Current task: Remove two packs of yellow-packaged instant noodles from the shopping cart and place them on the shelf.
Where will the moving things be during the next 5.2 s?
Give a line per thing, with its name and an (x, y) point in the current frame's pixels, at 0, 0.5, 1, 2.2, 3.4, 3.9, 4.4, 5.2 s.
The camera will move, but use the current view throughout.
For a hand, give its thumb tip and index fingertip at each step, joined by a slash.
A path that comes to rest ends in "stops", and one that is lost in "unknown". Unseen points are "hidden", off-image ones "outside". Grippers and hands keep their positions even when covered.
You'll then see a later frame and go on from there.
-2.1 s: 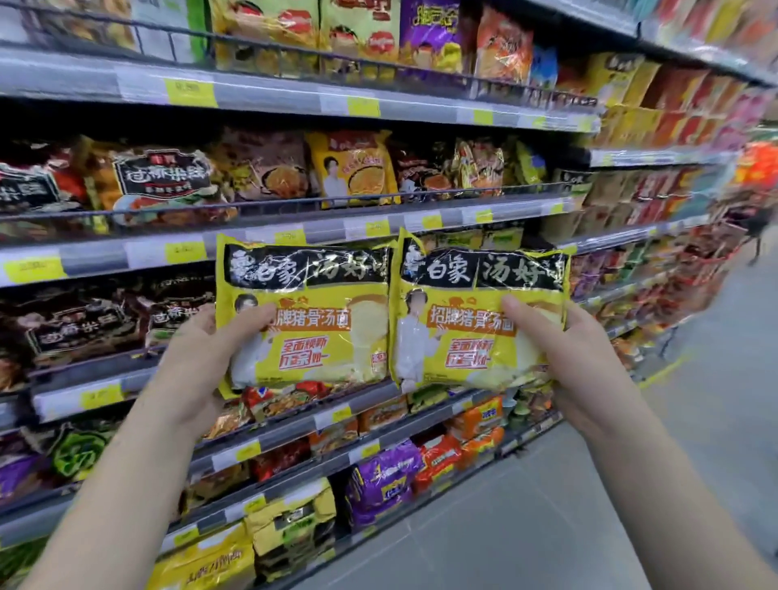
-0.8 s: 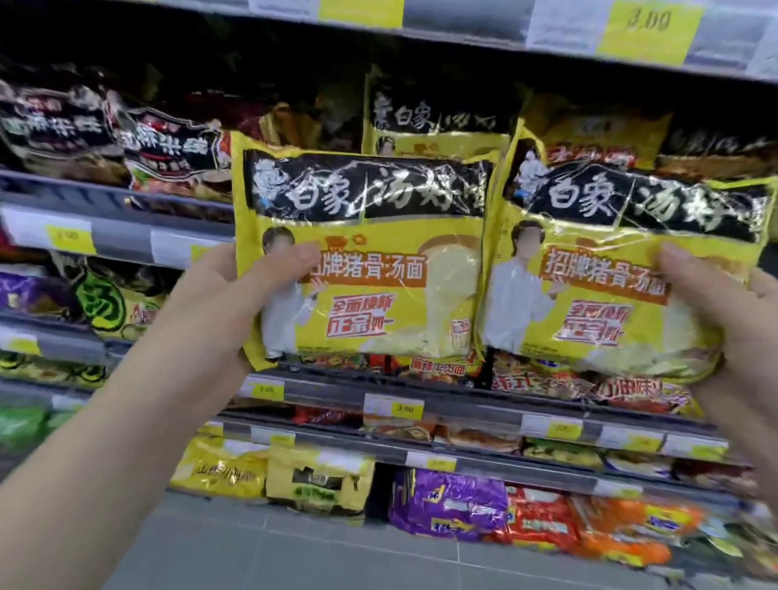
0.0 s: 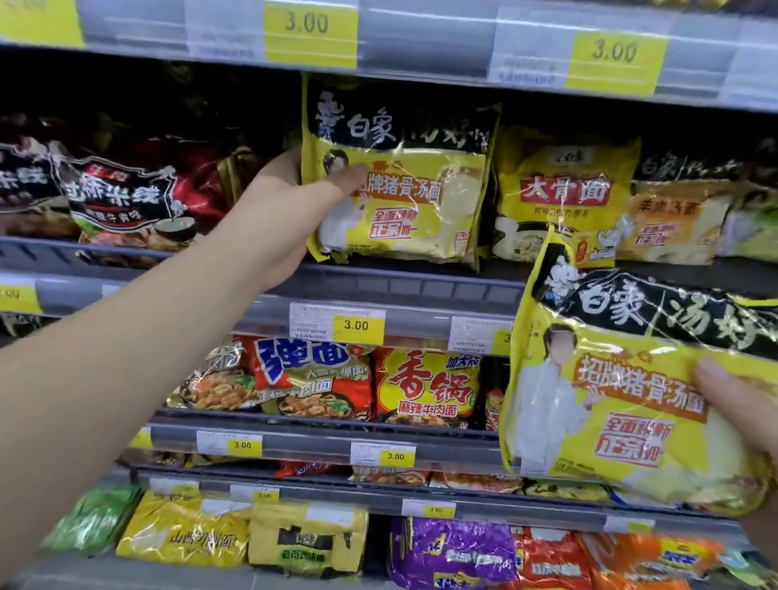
yellow pork-bone noodle pack with orange label: hidden hidden hidden (388, 174) (381, 204) (352, 129) (352, 129) hidden

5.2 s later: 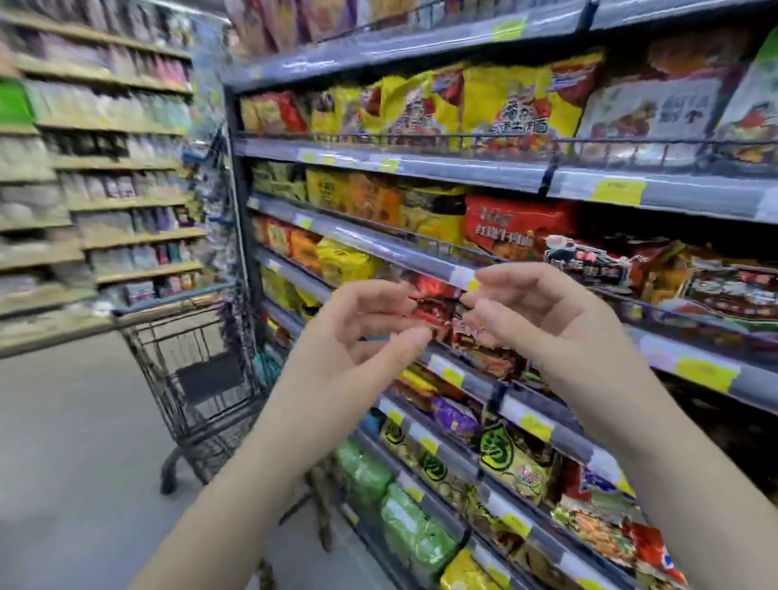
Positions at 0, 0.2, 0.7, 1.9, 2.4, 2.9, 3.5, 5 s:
yellow chicken noodle pack with green label: hidden hidden hidden (275, 422) (275, 422) (275, 422) (274, 421) (219, 360)
left hand: (422, 335)/(410, 299) (292, 323)/(284, 293) (185, 315)/(174, 303) (183, 297)/(180, 295) (211, 334)/(209, 336) (249, 404)/(243, 411) (267, 415)/(259, 442) (210, 367)/(208, 371)
right hand: (486, 310)/(478, 282) (348, 308)/(348, 283) (244, 292)/(238, 285) (201, 278)/(199, 277) (227, 317)/(229, 321) (255, 360)/(256, 363) (264, 365)/(265, 367) (276, 415)/(292, 411)

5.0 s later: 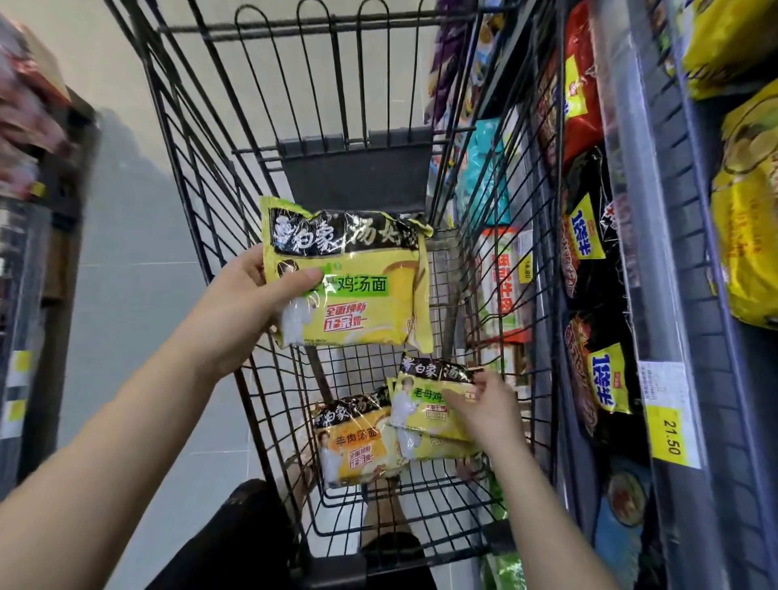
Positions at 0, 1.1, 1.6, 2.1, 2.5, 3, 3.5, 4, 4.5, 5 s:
yellow chicken noodle pack with green label: (349, 276) (349, 280) (346, 286) (302, 243) hidden hidden hidden hidden hidden hidden
yellow chicken noodle pack with green label: (435, 398) (432, 399) (427, 397) (447, 345) (723, 126) hidden hidden hidden hidden hidden
left hand: (319, 278)/(319, 263) (320, 282)/(325, 261) (317, 289)/(321, 266) (267, 246)/(273, 225) unknown
right hand: (440, 389)/(474, 378) (433, 410)/(489, 371) (426, 410)/(453, 397) (451, 353)/(497, 321) outside unknown

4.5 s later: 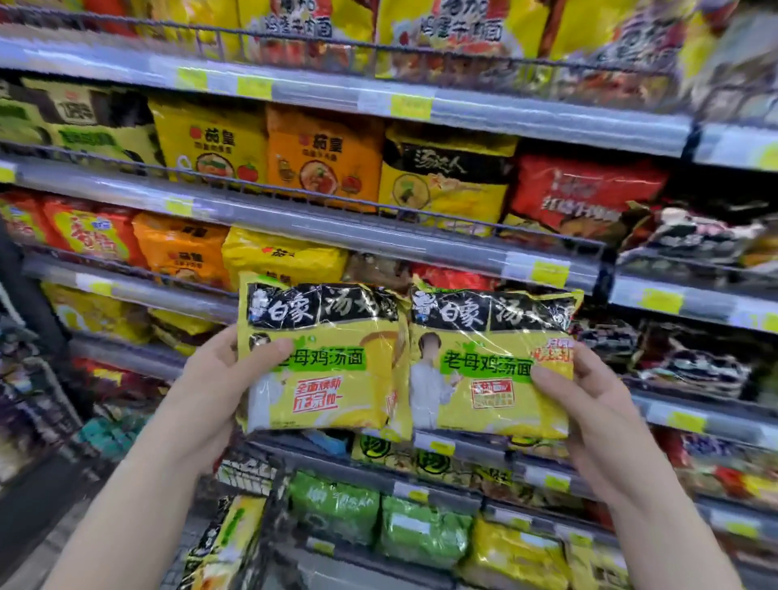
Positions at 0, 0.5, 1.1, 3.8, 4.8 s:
yellow chicken noodle pack with green label: (323, 358) outside outside outside outside
yellow chicken noodle pack with green label: (492, 360) outside outside outside outside
left hand: (295, 343)/(294, 327) outside/(768, 443) outside outside outside
right hand: (526, 375)/(530, 339) outside outside outside outside

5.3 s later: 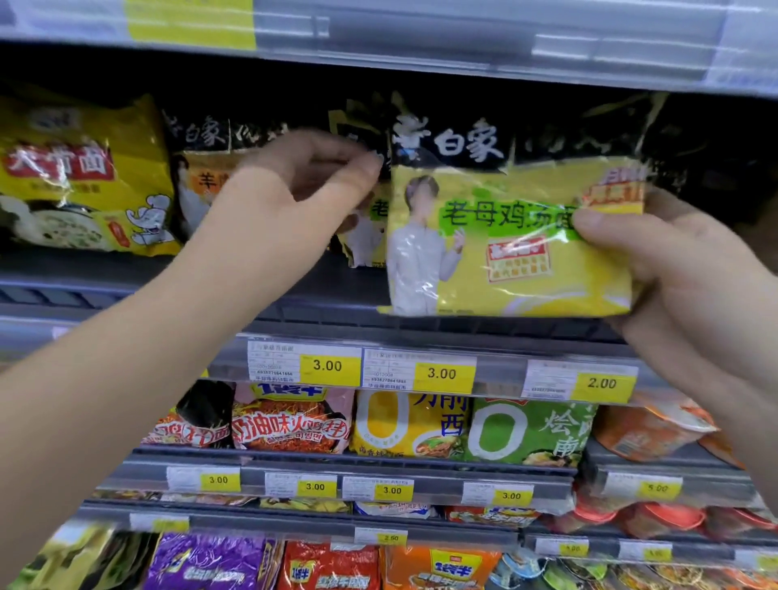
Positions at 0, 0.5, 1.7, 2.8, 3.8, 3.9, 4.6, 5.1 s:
yellow chicken noodle pack with green label: (517, 213) (423, 213) (438, 169) hidden hidden hidden hidden hidden
left hand: (369, 162)/(370, 160) (362, 209)/(333, 167) (368, 203)/(329, 146) unknown
right hand: (587, 226)/(561, 190) (455, 218)/(480, 184) (501, 216)/(515, 183) unknown

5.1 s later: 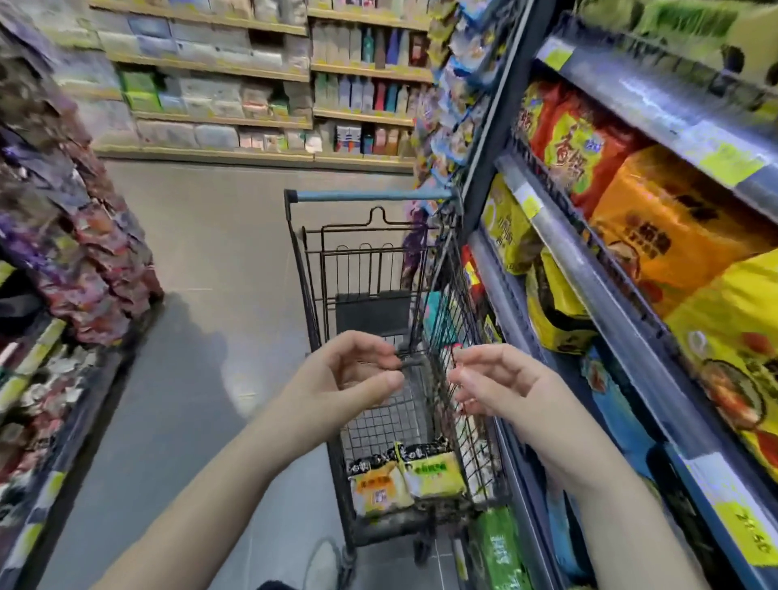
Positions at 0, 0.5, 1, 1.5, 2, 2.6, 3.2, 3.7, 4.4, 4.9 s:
yellow chicken noodle pack with green label: (432, 471) (432, 471) (432, 471) (429, 468) (428, 471) (424, 468) (422, 467) (437, 417) (467, 377) (469, 380)
yellow chicken noodle pack with green label: hidden hidden hidden hidden hidden hidden hidden (433, 442) (435, 453) (441, 469)
left hand: (396, 382)/(391, 356) (384, 339)/(380, 329) (399, 392)/(390, 389) (400, 391)/(392, 386) (397, 394)/(389, 390) (388, 390)/(378, 387) (390, 392)/(381, 389) (386, 413)/(380, 411) (420, 464)/(413, 469) (437, 475)/(421, 481)
right hand: (464, 378)/(458, 360) (434, 344)/(431, 336) (435, 422)/(437, 416) (433, 467)/(448, 455) (433, 460)/(454, 448) (429, 454)/(451, 445) (424, 454)/(437, 452) (443, 401)/(450, 406) (481, 365)/(478, 362) (486, 368)/(482, 366)

